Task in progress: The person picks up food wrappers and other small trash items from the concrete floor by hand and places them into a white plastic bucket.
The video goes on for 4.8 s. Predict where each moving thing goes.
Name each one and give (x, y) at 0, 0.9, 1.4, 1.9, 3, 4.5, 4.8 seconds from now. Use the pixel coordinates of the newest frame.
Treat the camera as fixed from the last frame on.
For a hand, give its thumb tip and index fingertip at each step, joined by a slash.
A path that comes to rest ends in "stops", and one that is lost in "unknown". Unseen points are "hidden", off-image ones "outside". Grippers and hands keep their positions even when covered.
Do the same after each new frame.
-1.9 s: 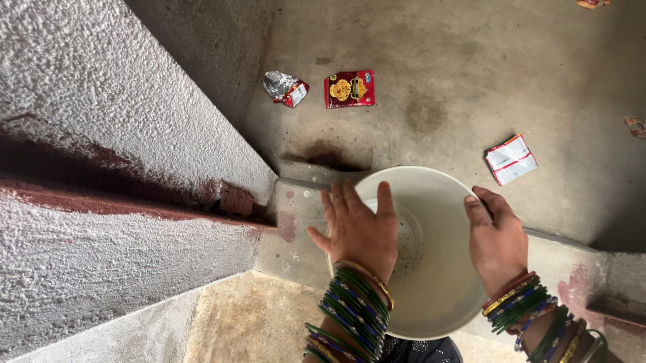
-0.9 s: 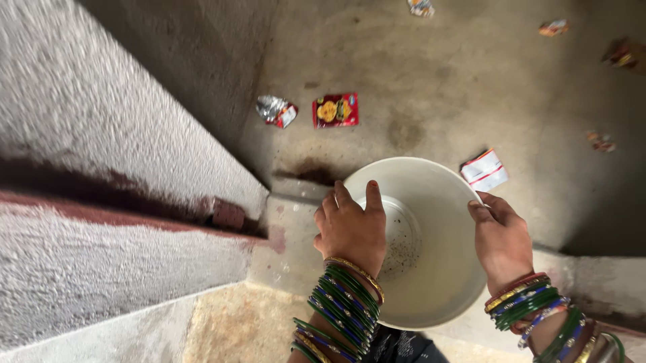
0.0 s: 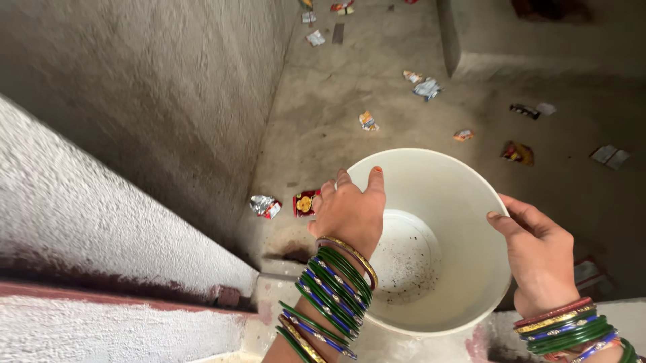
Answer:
white plastic bucket: (417, 242) (457, 201) (438, 147) (437, 90) (463, 16) outside outside
left hand: (378, 171)/(340, 175) (383, 159)/(351, 153) (361, 98)/(346, 101) (370, 36)/(353, 49) outside outside outside
right hand: (493, 215)/(491, 201) (546, 176)/(544, 161) (521, 127)/(525, 116) (511, 76)/(520, 61) outside outside outside

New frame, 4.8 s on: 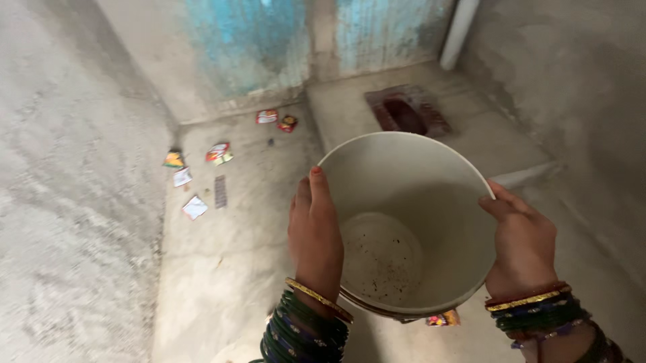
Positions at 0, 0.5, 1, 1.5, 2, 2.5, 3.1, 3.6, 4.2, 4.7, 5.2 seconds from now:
white plastic bucket: (403, 225) (434, 185) (469, 180) (454, 167) (413, 148) (366, 150) (316, 178) (281, 250) outside outside outside
left hand: (312, 172)/(325, 179) (364, 121)/(376, 133) (406, 116)/(407, 127) (387, 115)/(391, 126) (355, 129)/(342, 111) (295, 130)/(291, 137) (230, 182)/(221, 201) (182, 309)/(174, 322) outside outside outside
right hand: (489, 200)/(480, 184) (519, 176)/(517, 166) (557, 180)/(556, 170) (524, 154)/(523, 147) (465, 127)/(460, 120) (407, 121)/(403, 113) (346, 137)/(339, 129) (298, 189)/(286, 182) (191, 302)/(175, 291) outside outside

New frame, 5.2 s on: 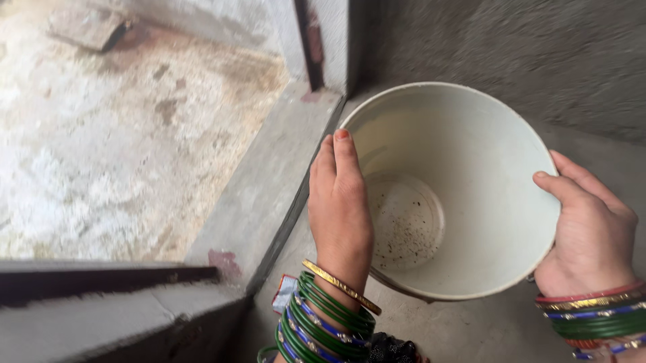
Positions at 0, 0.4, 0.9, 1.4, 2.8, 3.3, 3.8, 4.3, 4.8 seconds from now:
white plastic bucket: (447, 192) (346, 151) (317, 148) (308, 149) (289, 142) (286, 143) (291, 145) (289, 150) (289, 150)
left hand: (338, 138)/(331, 136) (274, 131)/(276, 135) (256, 141)/(262, 136) (248, 144)/(256, 142) (239, 144)/(238, 154) (246, 148)/(239, 163) (255, 151)/(248, 163) (267, 151)/(256, 160) (276, 151)/(263, 160)
right hand: (543, 175)/(546, 152) (432, 126)/(425, 118) (389, 128)/(384, 121) (373, 122)/(370, 116) (339, 106)/(339, 102) (336, 138)/(338, 121) (342, 136)/(342, 119) (341, 135)/(347, 122) (338, 142)/(349, 132)

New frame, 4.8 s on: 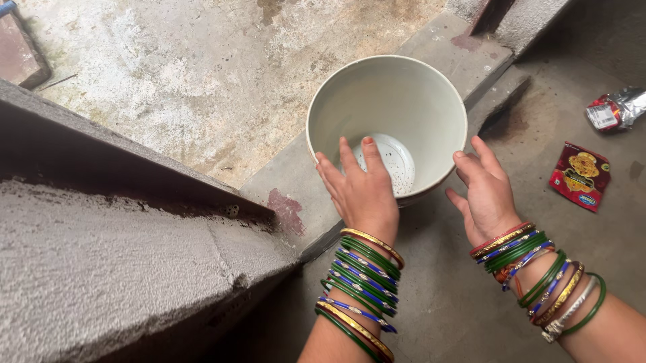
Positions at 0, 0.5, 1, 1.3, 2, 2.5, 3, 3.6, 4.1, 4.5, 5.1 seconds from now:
red snack mixture packet: (580, 176) (580, 176) (580, 176) (580, 176) (580, 176) (580, 176) (580, 176) (580, 176) (546, 161) (542, 156) (593, 105)
left hand: (366, 141)/(339, 140) (488, 171)/(451, 152) outside/(641, 228) outside outside outside (582, 119)/(575, 130) (520, 118)/(508, 125) (519, 130)/(491, 135) (536, 150)/(504, 149) (558, 107)/(526, 111)
right hand: (459, 155)/(474, 141) (526, 193)/(518, 167) outside outside outside outside outside/(639, 142) (575, 134)/(566, 130) (558, 152)/(573, 152) (536, 169)/(564, 168) (582, 127)/(600, 116)

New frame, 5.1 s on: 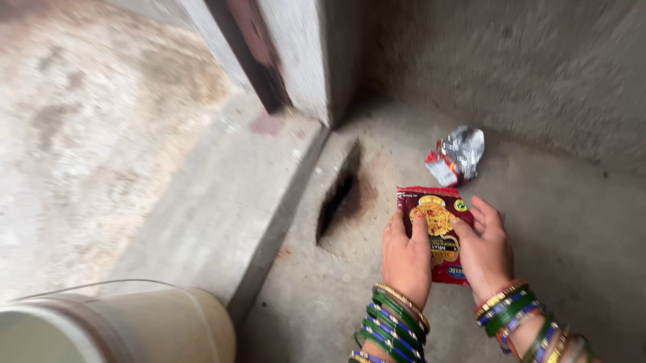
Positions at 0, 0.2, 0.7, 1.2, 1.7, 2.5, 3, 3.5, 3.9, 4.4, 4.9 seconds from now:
red snack mixture packet: (436, 234) (447, 231) (466, 235) (406, 282) outside outside (201, 354) outside stops
left hand: (418, 215)/(397, 208) (421, 208)/(400, 203) (423, 213)/(408, 199) (326, 267)/(334, 237) outside/(218, 333) outside/(188, 355) (126, 355)/(181, 328) (112, 350)/(165, 314) (116, 344)/(180, 296) (172, 305)/(245, 251) (418, 283)/(453, 254)
right hand: (457, 220)/(475, 199) (472, 218)/(487, 190) (509, 212)/(511, 176) (468, 251)/(454, 204) (315, 322)/(304, 278) (248, 333)/(243, 299) (231, 292)/(231, 264) (233, 271)/(241, 244) (226, 307)/(233, 273) (301, 313)/(302, 265) (524, 299)/(490, 251)

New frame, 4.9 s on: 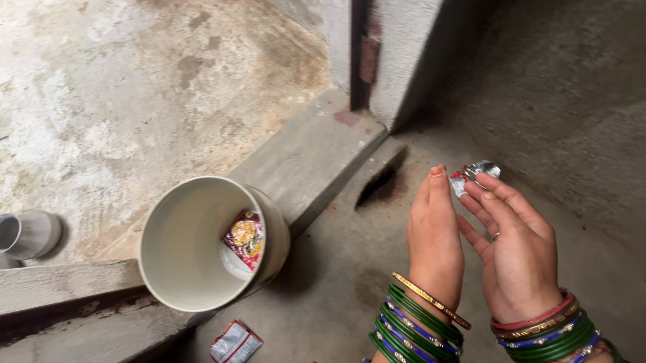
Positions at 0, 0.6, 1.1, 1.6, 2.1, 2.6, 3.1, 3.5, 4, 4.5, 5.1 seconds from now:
crumpled red and silver foil wrapper: (474, 177) (474, 177) (474, 177) (474, 177) (470, 158) (471, 143) (494, 138) (516, 150) (426, 185) (320, 230) (252, 254)
left hand: (434, 175)/(454, 176) (481, 182)/(495, 192) (437, 164)/(434, 165) (430, 153)/(421, 155) (457, 153)/(441, 155) (454, 143)/(446, 137) (463, 130)/(457, 127) (473, 134)/(470, 134) (371, 174)/(394, 173) (273, 217)/(307, 211) (219, 253)/(240, 238)
right hand: (490, 196)/(477, 177) (546, 210)/(532, 194) (501, 180)/(494, 171) (474, 159)/(475, 151) (481, 158)/(498, 149) (471, 144)/(475, 134) (496, 141)/(500, 125) (526, 149)/(520, 131) (465, 158)/(434, 152) (359, 188)/(339, 183) (285, 219)/(276, 219)

